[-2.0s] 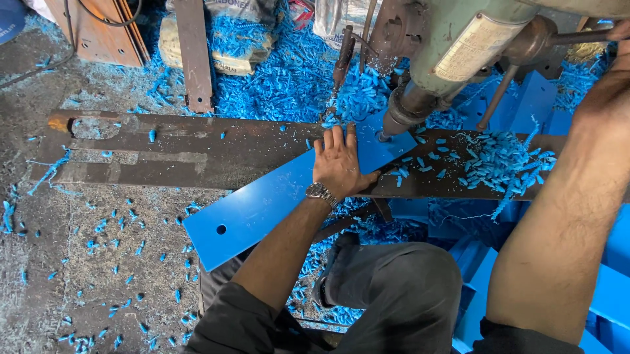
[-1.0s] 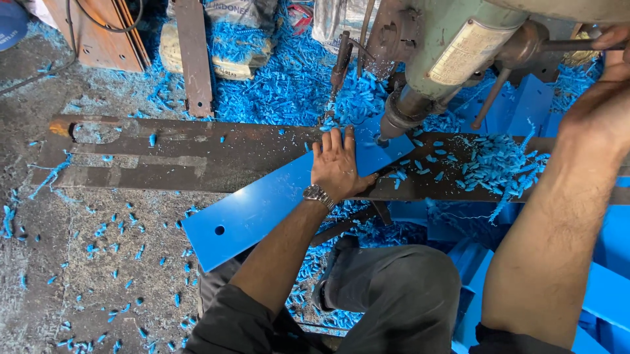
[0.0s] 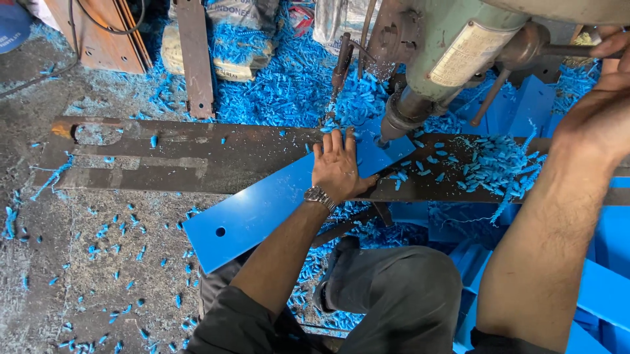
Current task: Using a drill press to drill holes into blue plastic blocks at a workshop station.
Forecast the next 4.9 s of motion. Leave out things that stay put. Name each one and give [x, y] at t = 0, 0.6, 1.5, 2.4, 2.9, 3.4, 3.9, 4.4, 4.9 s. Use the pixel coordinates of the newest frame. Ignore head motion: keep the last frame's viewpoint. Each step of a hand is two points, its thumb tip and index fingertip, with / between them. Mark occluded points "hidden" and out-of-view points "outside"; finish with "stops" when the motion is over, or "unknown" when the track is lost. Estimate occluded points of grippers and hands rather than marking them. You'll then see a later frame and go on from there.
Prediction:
right hand: outside/[626, 72] outside/[623, 80] outside/[621, 88] outside/[616, 99] outside/[615, 103] outside/[619, 109] outside/[606, 108] outside/[606, 119] outside/[605, 114]

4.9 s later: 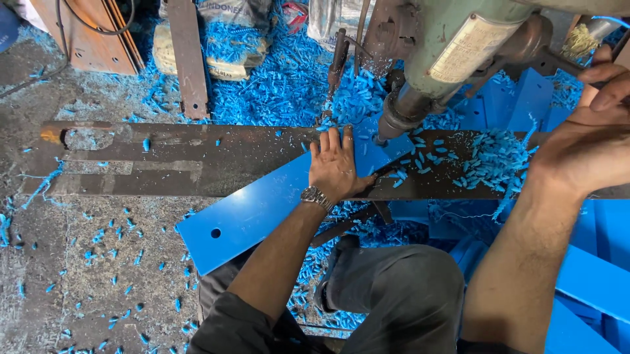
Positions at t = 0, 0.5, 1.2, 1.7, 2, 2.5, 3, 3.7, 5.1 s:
blue plastic block with holes: [292, 193] [291, 193] [291, 192] [290, 191] [291, 194] [294, 193] [288, 246] [223, 226] [245, 201]
drill press feed handle: [546, 55] [545, 55] [544, 52] [542, 51] [545, 44] [533, 43] [531, 84] stops
left hand: [373, 172]/[345, 125] [373, 173]/[343, 125] [371, 172]/[343, 123] [372, 173]/[342, 123] [372, 173]/[344, 122] [377, 179]/[346, 128] [339, 281]/[373, 257] [314, 305]/[305, 297] [238, 251]/[245, 216]
right hand: outside/[607, 109] outside/[613, 113] outside/[605, 117] outside/[603, 102] outside/[623, 48] [541, 75]/[485, 103] [388, 225]/[386, 213] [272, 274]/[289, 251] [401, 301]/[400, 291]

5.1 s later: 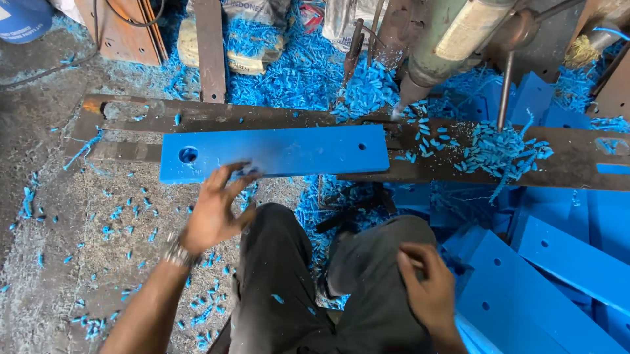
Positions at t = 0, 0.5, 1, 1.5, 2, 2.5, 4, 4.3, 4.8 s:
blue plastic block with holes: [275, 152] [275, 152] [275, 152] [282, 165] [207, 169] [200, 174] [305, 169] [324, 165] [317, 168]

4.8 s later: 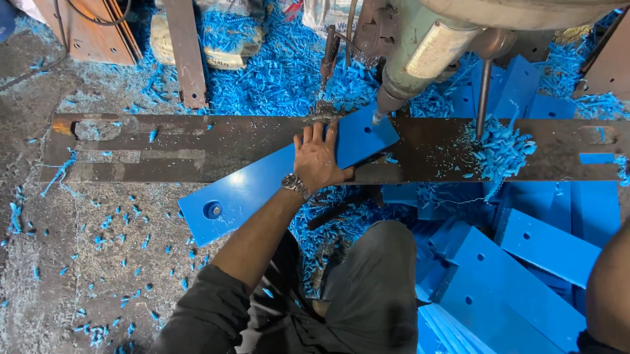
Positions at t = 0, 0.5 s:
drill press feed handle: [492, 47] [512, 70]

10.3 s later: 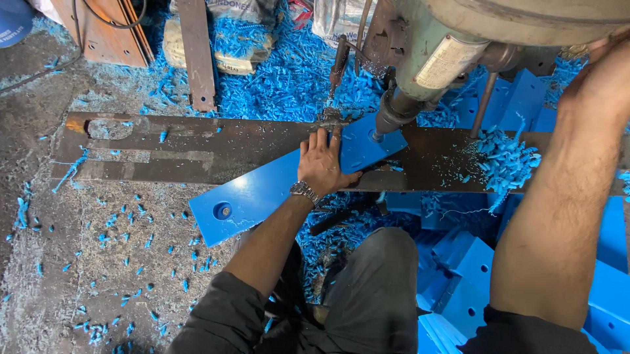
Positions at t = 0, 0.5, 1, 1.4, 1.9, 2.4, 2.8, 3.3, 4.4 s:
drill press feed handle: [512, 57] [514, 57] [513, 57] [515, 58] [513, 56] [516, 55] [516, 56] [525, 51] [527, 54]
right hand: outside/[617, 45] outside/[621, 41] outside/[623, 43] outside/[621, 45] outside/[617, 38] outside/[623, 34] outside/[609, 38] outside/[605, 45] outside/[608, 51]

